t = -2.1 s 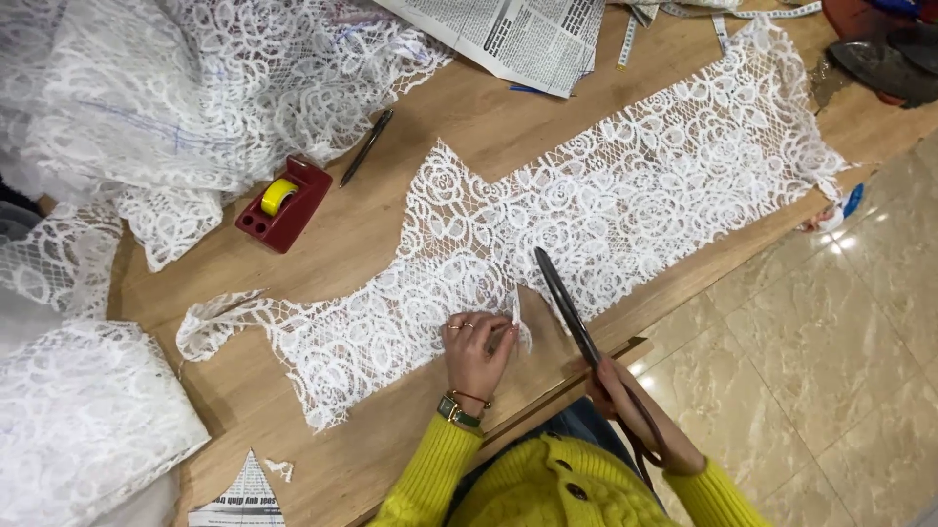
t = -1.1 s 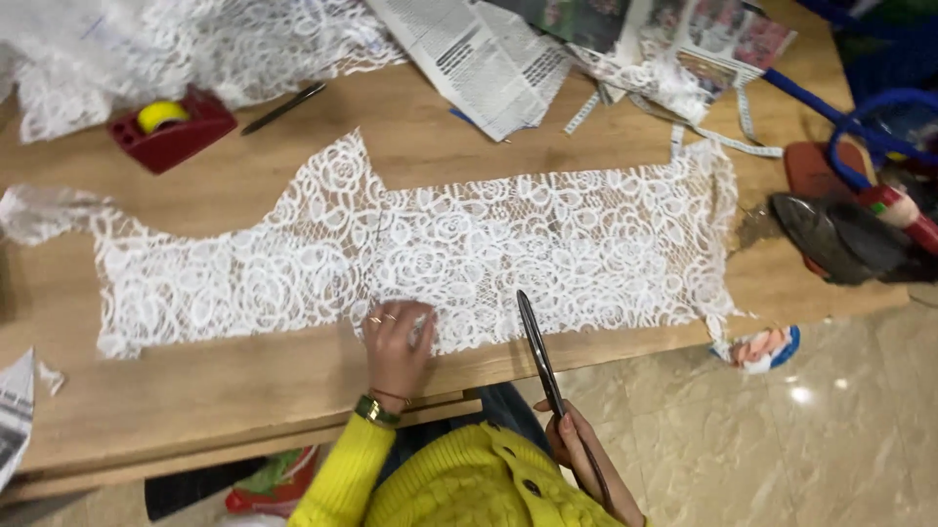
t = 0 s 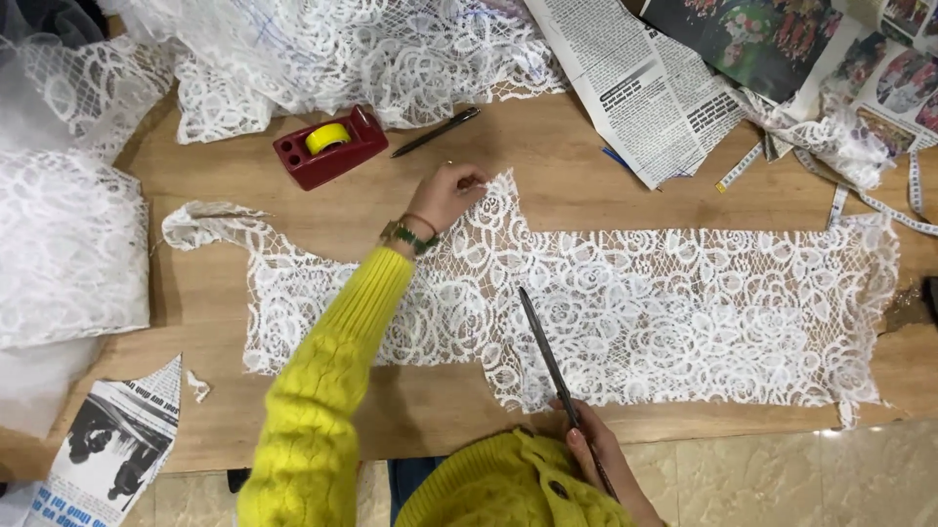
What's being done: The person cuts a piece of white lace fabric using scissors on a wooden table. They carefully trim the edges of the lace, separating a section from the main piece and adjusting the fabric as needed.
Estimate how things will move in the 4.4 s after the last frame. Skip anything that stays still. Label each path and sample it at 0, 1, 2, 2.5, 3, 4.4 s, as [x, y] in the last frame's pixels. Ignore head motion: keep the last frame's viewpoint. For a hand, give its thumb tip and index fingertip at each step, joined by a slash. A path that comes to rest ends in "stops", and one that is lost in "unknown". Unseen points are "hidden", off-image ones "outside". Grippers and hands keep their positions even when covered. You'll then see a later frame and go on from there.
large dark tailor's scissors: [566, 398] [562, 377] [557, 381] stops
long white lace fabric piece: [557, 310] [548, 311] [535, 309] stops
left hand: [487, 194]/[489, 183] [463, 267]/[464, 267] [464, 273]/[468, 264] stops
right hand: [568, 425]/[552, 398] [565, 409]/[550, 383] [561, 418]/[553, 384] [557, 415]/[548, 382] stops

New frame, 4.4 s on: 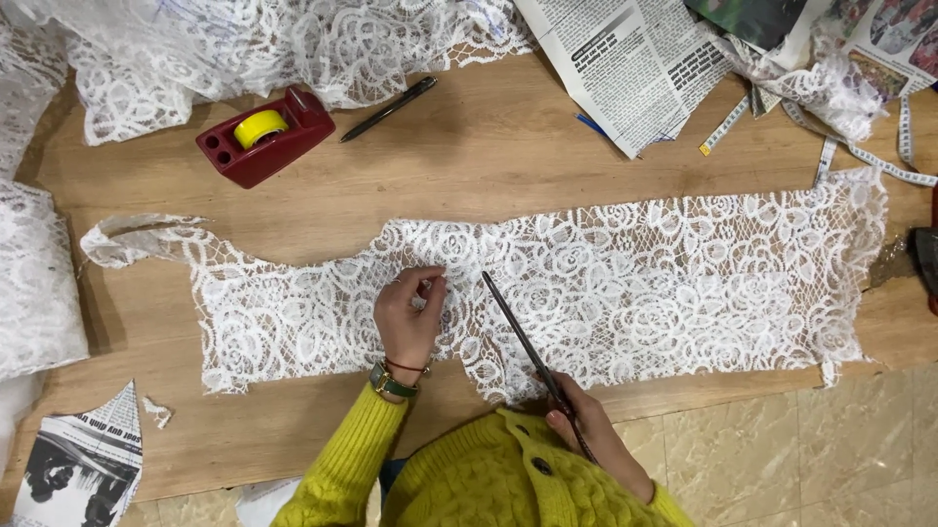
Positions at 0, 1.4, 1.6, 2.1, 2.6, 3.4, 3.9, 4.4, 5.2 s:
large dark tailor's scissors: [544, 372] [553, 386] [583, 402] [787, 486] [881, 493] [848, 438] [871, 409] [863, 395] [913, 399]
left hand: [440, 278]/[442, 270] [490, 237]/[443, 185] [539, 289]/[524, 240] [700, 395]/[703, 353] [776, 417]/[808, 382] [766, 409]/[796, 368] [779, 407]/[806, 370] [784, 408]/[808, 371] [803, 399]/[822, 369]
right hand: [546, 411]/[538, 373] [552, 428]/[547, 384] [585, 443]/[575, 395] [803, 507]/[748, 463] [913, 515]/[835, 470] [860, 447]/[814, 442] [901, 412]/[825, 406] [884, 390]/[821, 401] [937, 396]/[884, 429]

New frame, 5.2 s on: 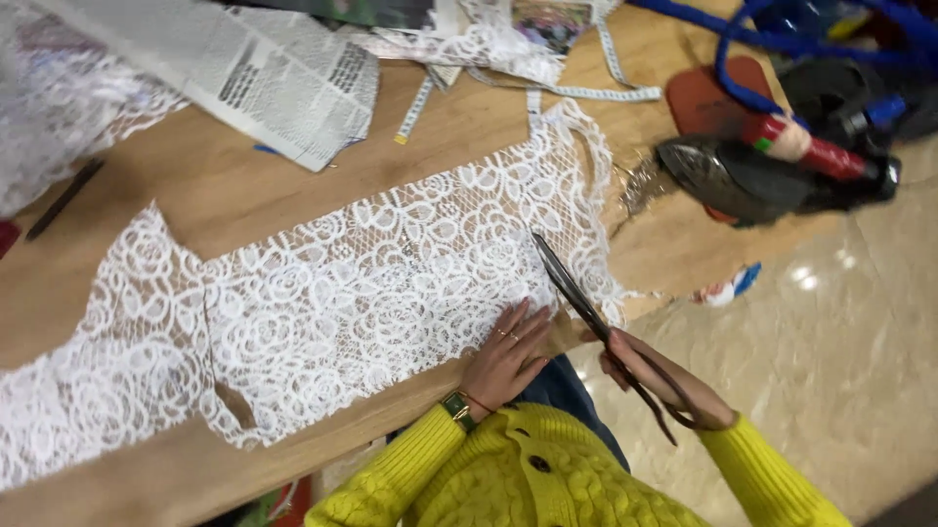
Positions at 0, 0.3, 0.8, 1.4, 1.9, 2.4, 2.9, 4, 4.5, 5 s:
large dark tailor's scissors: [599, 328] [654, 304] [650, 284] [624, 285] [625, 281] [601, 292] [579, 299] [534, 310] [512, 325] [504, 330]
thin white lace strip: hidden hidden hidden hidden hidden [545, 329] [543, 326] [521, 332] [509, 336] [506, 340]
left hand: [551, 355]/[556, 319] [534, 351]/[535, 332] [567, 343]/[559, 317] [561, 336]/[554, 313] [556, 337]/[554, 315] [558, 338]/[556, 316] stops
right hand: [604, 320]/[595, 366] [669, 311]/[628, 310] [677, 285]/[627, 288] [644, 293]/[604, 289] [637, 302]/[612, 289] [617, 303]/[586, 293] [590, 310]/[566, 298] [543, 321]/[520, 310] [511, 332]/[509, 328] [501, 347]/[519, 334]

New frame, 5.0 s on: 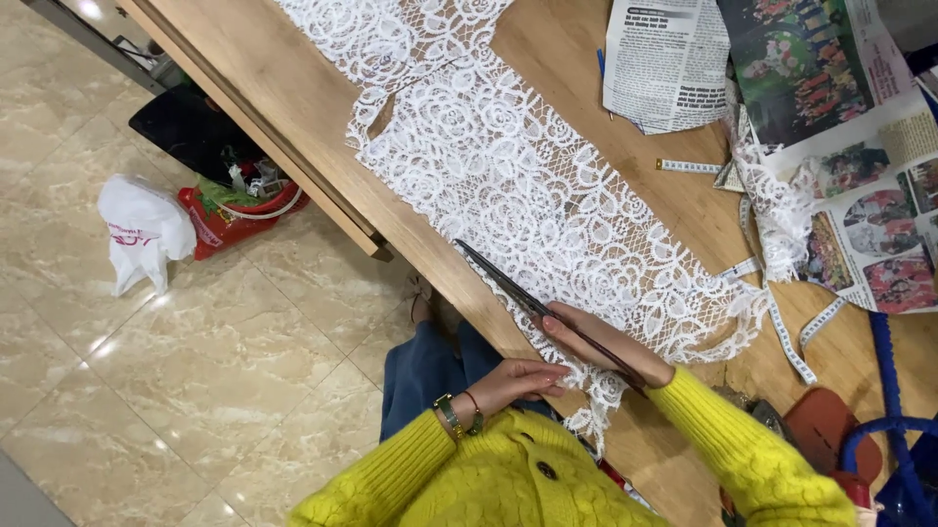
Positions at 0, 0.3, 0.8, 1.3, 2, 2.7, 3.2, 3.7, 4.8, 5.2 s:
large dark tailor's scissors: [548, 315] [553, 319] [534, 302] [517, 286] [492, 264] [469, 244] [445, 226] [435, 220] [824, 378] [879, 480]
thin white lace strip: [528, 326] [529, 330] [512, 311] [501, 300] [488, 287] [482, 278] [483, 278] [484, 279] [732, 336] [771, 284]
left hand: [554, 377]/[569, 370] [528, 358]/[532, 346] [468, 268]/[462, 267] [468, 271]/[462, 273] [470, 273]/[463, 275] [469, 272]/[463, 275] [471, 277]/[464, 278] [472, 277]/[466, 278] [710, 386]/[709, 379] [714, 326]/[731, 302]
right hand: [539, 315]/[543, 335] [549, 315]/[545, 318] [535, 297]/[523, 323] [515, 283]/[508, 300] [489, 259]/[500, 293] [458, 236]/[476, 270] [432, 222]/[458, 256] [422, 211]/[449, 248] [841, 400]/[786, 381] [896, 497]/[822, 460]

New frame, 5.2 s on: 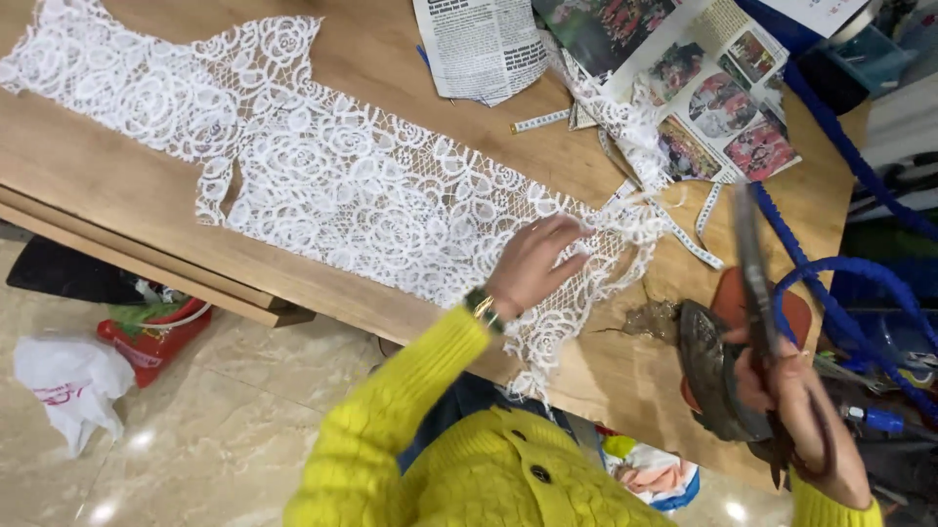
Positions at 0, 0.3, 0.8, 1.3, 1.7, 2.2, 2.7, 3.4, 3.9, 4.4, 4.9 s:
large dark tailor's scissors: [767, 337] [645, 360] [642, 351] [659, 328] [659, 325] [647, 310] [653, 313] [639, 301] [631, 301] [613, 296] [601, 288]
left hand: [590, 261]/[596, 234] [536, 311]/[526, 292] [535, 303]/[520, 287] [530, 289]/[527, 271] [525, 289]/[529, 268] [528, 290]/[534, 265] [525, 294]/[533, 262] [528, 295]/[529, 266] [529, 296]/[528, 265] [528, 295]/[537, 275] [527, 297]/[535, 276]
right hand: [779, 347]/[725, 339] [666, 369]/[623, 371] [671, 359]/[641, 354] [663, 325]/[674, 358] [672, 328]/[666, 356] [658, 306]/[624, 335] [661, 310]/[634, 344] [647, 298]/[624, 315] [633, 302]/[617, 302] [616, 294]/[599, 300] [603, 285]/[584, 299]

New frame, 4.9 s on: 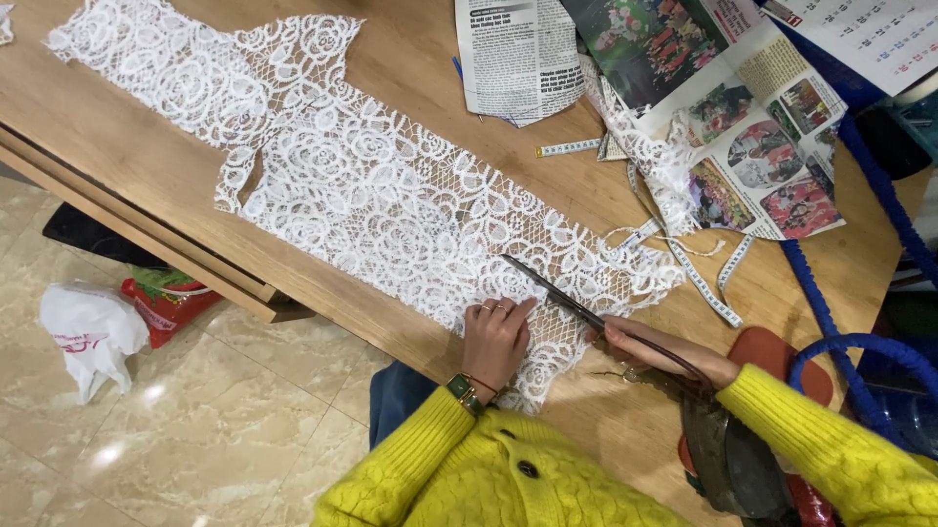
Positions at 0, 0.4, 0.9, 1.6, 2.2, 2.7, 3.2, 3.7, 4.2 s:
large dark tailor's scissors: [601, 325] [603, 323] [564, 300] [542, 287] [531, 281] [512, 268] [490, 263] [474, 250] [447, 228]
left hand: [523, 322]/[534, 303] [522, 322]/[532, 304] [519, 326]/[530, 305] [515, 325]/[526, 307] [477, 291]/[483, 272] [427, 224]/[425, 197] [424, 223]/[420, 191] [417, 219]/[413, 185] [390, 179]/[394, 157]
right hand: [602, 323]/[583, 332] [602, 319]/[585, 345] [572, 302]/[560, 312] [551, 291]/[543, 286] [510, 285]/[529, 276] [505, 268]/[515, 262] [484, 260]/[495, 263] [463, 243]/[480, 255] [438, 217]/[463, 233]

